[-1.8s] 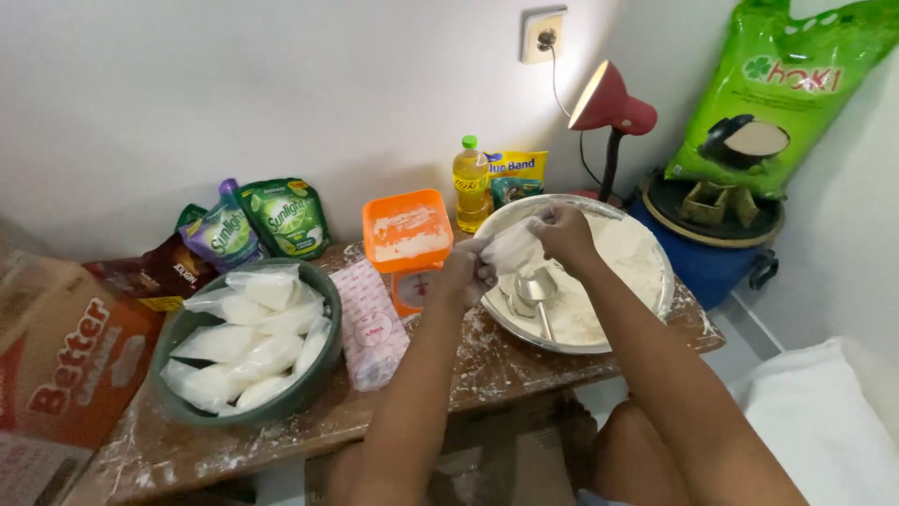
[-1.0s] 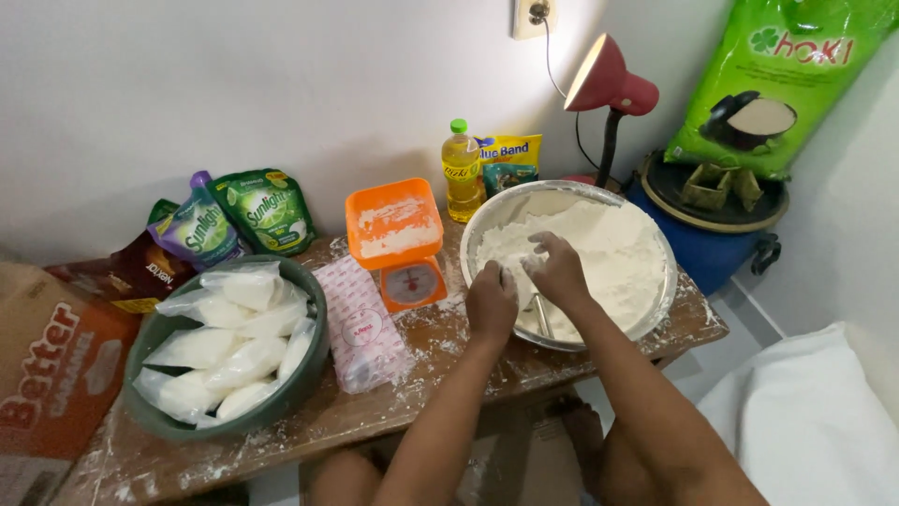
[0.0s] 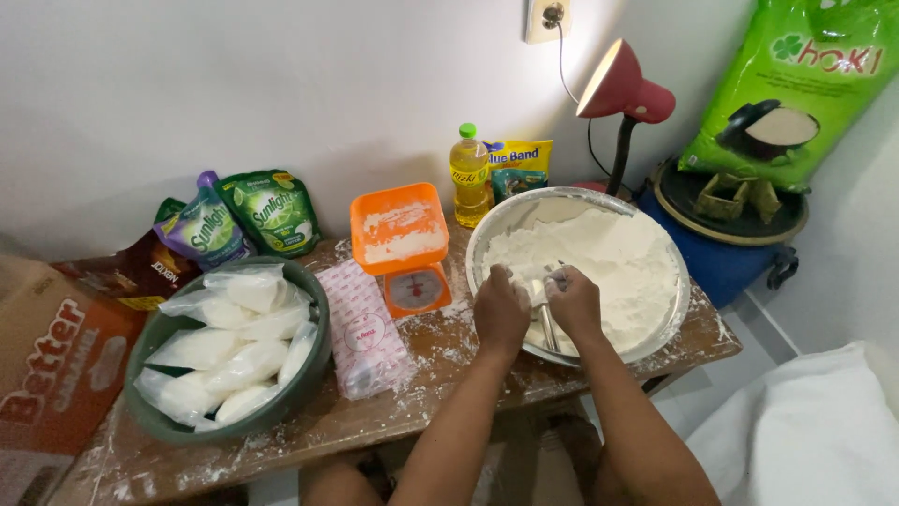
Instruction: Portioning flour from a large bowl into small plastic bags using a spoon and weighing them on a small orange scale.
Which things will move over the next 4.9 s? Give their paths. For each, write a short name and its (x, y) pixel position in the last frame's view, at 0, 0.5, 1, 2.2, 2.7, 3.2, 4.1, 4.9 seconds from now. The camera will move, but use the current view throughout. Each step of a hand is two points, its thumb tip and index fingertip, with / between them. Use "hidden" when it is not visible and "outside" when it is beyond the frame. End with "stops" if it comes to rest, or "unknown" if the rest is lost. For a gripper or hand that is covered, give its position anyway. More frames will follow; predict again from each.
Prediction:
small clear plastic bag: (532, 288) (535, 288) (522, 281) (527, 274) (523, 273) (520, 272) (523, 272) (515, 272)
metal scoop: (542, 304) (542, 304) (551, 290) (611, 248) (618, 249) (574, 274) (558, 276) (551, 266)
left hand: (515, 288)/(508, 278) (517, 292)/(520, 274) (506, 289)/(512, 275) (506, 276)/(512, 270) (502, 276)/(510, 269) (498, 275)/(506, 266) (500, 278)/(505, 269) (495, 270)/(499, 257)
right hand: (548, 284)/(548, 281) (547, 285)/(545, 283) (547, 316)/(552, 299) (629, 294)/(634, 267) (634, 278)/(635, 271) (593, 310)/(594, 296) (578, 303)/(579, 296) (602, 286)/(592, 268)

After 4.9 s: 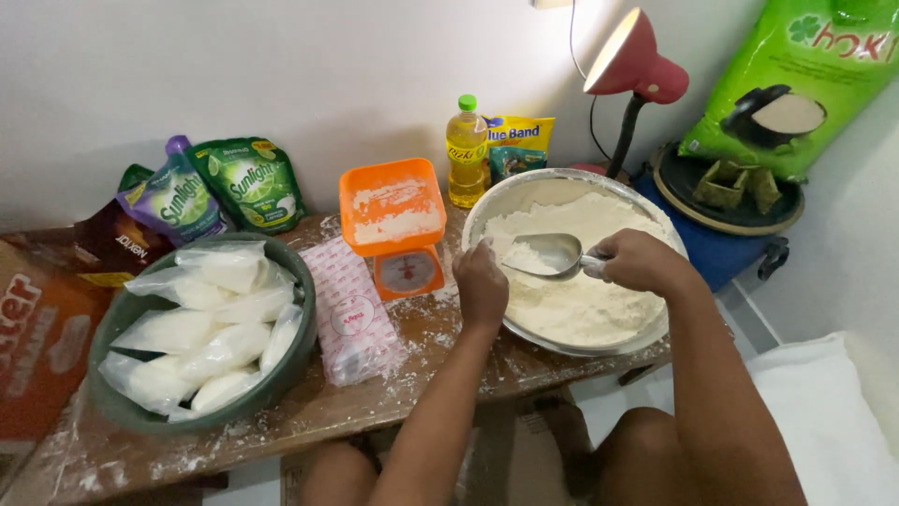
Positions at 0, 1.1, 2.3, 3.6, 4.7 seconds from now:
small clear plastic bag: (508, 259) (504, 254) (507, 262) (527, 247) (479, 169)
metal scoop: (552, 256) (547, 227) (550, 282) stops
left hand: (487, 256)/(492, 242) (488, 261)/(493, 247) (494, 266)/(500, 255) (499, 240)/(499, 242) (453, 144)/(445, 149)
right hand: (600, 277)/(589, 257) (577, 236)/(580, 231) (516, 249)/(515, 243) (554, 237)/(561, 234) (513, 126)/(516, 128)

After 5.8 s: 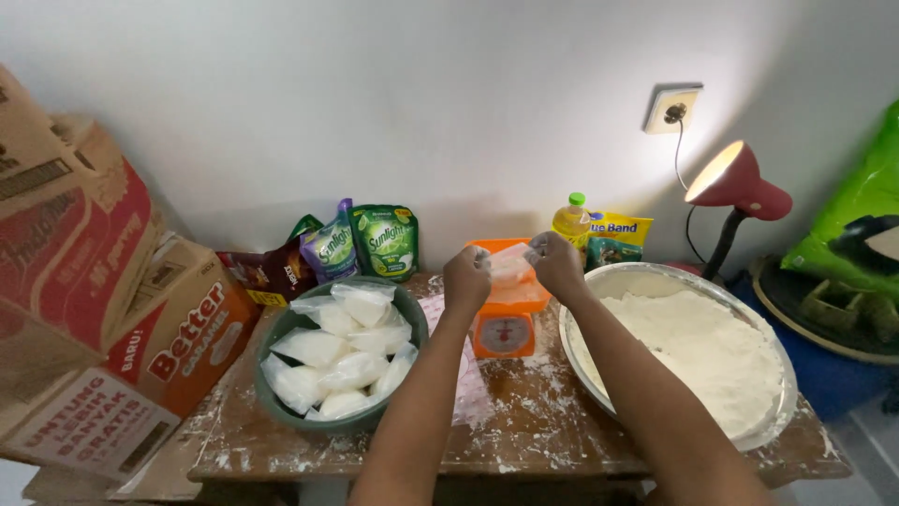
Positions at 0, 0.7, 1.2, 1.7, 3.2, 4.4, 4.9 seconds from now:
small clear plastic bag: (508, 266) (509, 289) stops
left hand: (486, 261)/(487, 255) (488, 297)/(481, 289) (488, 304)/(484, 294) (467, 327)/(462, 316) (437, 357)/(434, 347) stops
right hand: (527, 253)/(533, 245) (534, 292)/(542, 278) (537, 297)/(544, 282) (564, 313)/(567, 307) (558, 361)/(558, 349) (557, 358)/(558, 347) (559, 355)/(560, 341)

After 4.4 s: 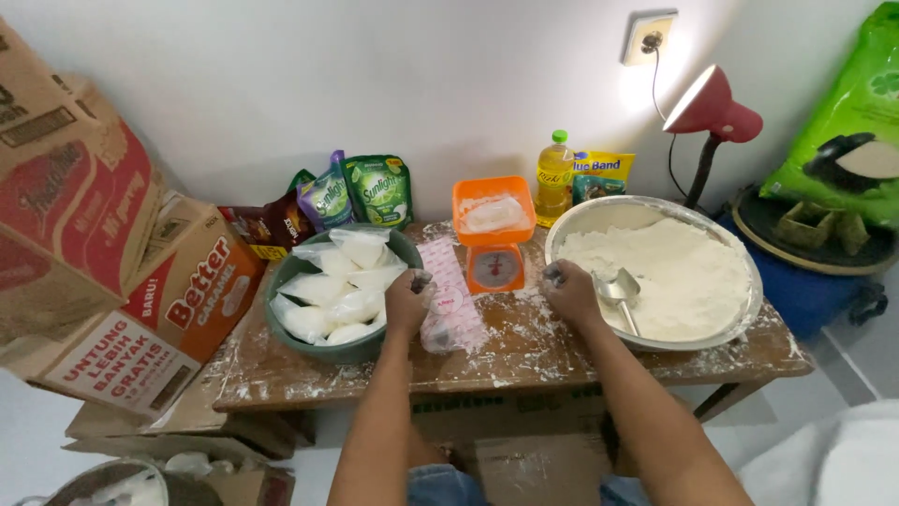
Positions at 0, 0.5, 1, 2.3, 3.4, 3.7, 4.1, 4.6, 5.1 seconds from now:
small clear plastic bag: (494, 215) (494, 215) (495, 214) (493, 205) (575, 200) (602, 212) (626, 257) (605, 285) (602, 287)
left hand: (434, 284)/(430, 277) (434, 282)/(432, 277) (475, 227)/(463, 219) (468, 189)/(464, 191) (550, 187)/(544, 190) (582, 217)/(574, 201) (611, 239)/(605, 254) (586, 275)/(582, 274) (583, 272)/(583, 282)
right hand: (542, 282)/(543, 272) (544, 278)/(545, 266) (516, 224)/(528, 200) (511, 187)/(516, 182) (603, 172)/(605, 159) (617, 187)/(624, 175) (624, 244)/(639, 231) (622, 276)/(621, 271) (608, 292)/(617, 277)

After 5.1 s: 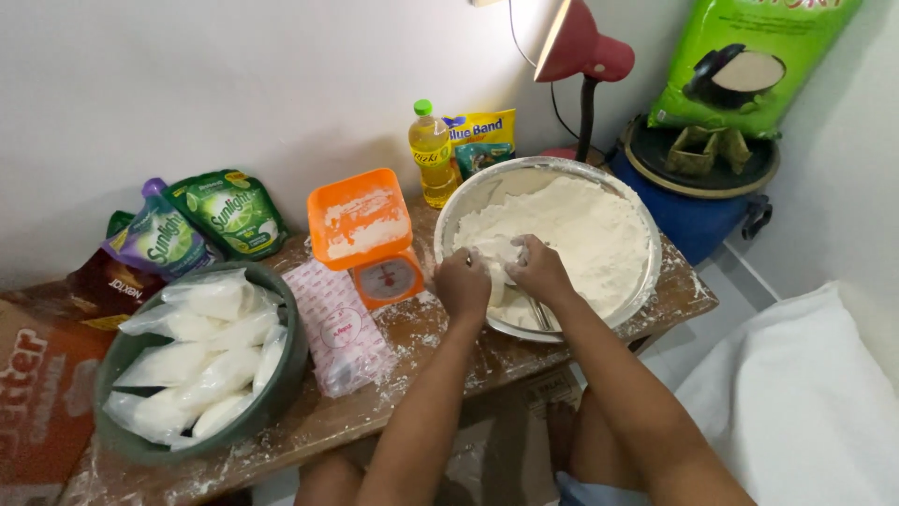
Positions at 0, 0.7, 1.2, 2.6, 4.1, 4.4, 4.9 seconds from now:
small clear plastic bag: (496, 264) (489, 255) (492, 252) (478, 249) stops
metal scoop: (534, 301) (534, 301) (534, 301) (510, 223) (484, 238) (509, 218) (519, 260)
left hand: (474, 253)/(477, 263) (482, 257)/(466, 248) (471, 265)/(469, 263) stops
right hand: (505, 267)/(513, 246) (507, 261)/(512, 257) (528, 249)/(527, 251) (541, 258)/(539, 260) (519, 231)/(520, 226) (554, 225)/(558, 223) (528, 307)/(537, 295)

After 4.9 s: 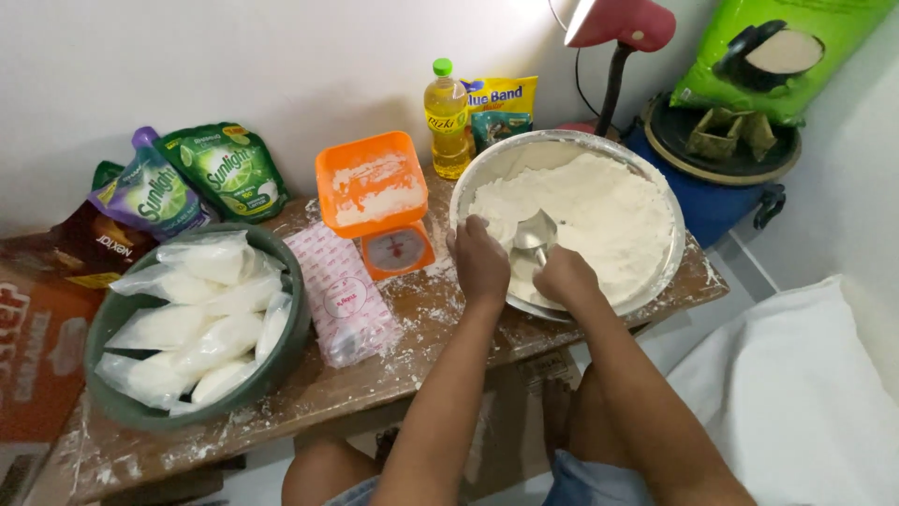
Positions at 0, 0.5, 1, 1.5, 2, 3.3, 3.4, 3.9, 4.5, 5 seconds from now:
small clear plastic bag: (493, 225) (497, 218) (505, 224) (508, 220) (508, 222) (510, 205) (509, 201) (515, 162) (415, 162) (362, 158)
left hand: (484, 238)/(486, 229) (486, 238)/(489, 229) (483, 236)/(485, 226) (493, 230)/(477, 230) (482, 210)/(481, 220) (472, 197)/(478, 199) (473, 191)/(475, 195) (476, 144)/(467, 149) (372, 136)/(375, 146) (323, 142)/(321, 149)
right hand: (539, 284)/(548, 272) (513, 207)/(510, 191) (516, 204)/(522, 195) (517, 195)/(516, 196) (532, 199)/(533, 204) (541, 189)/(545, 185) (543, 186)/(545, 182) (542, 117)/(545, 123) (445, 110)/(451, 115) (384, 122)/(387, 114)

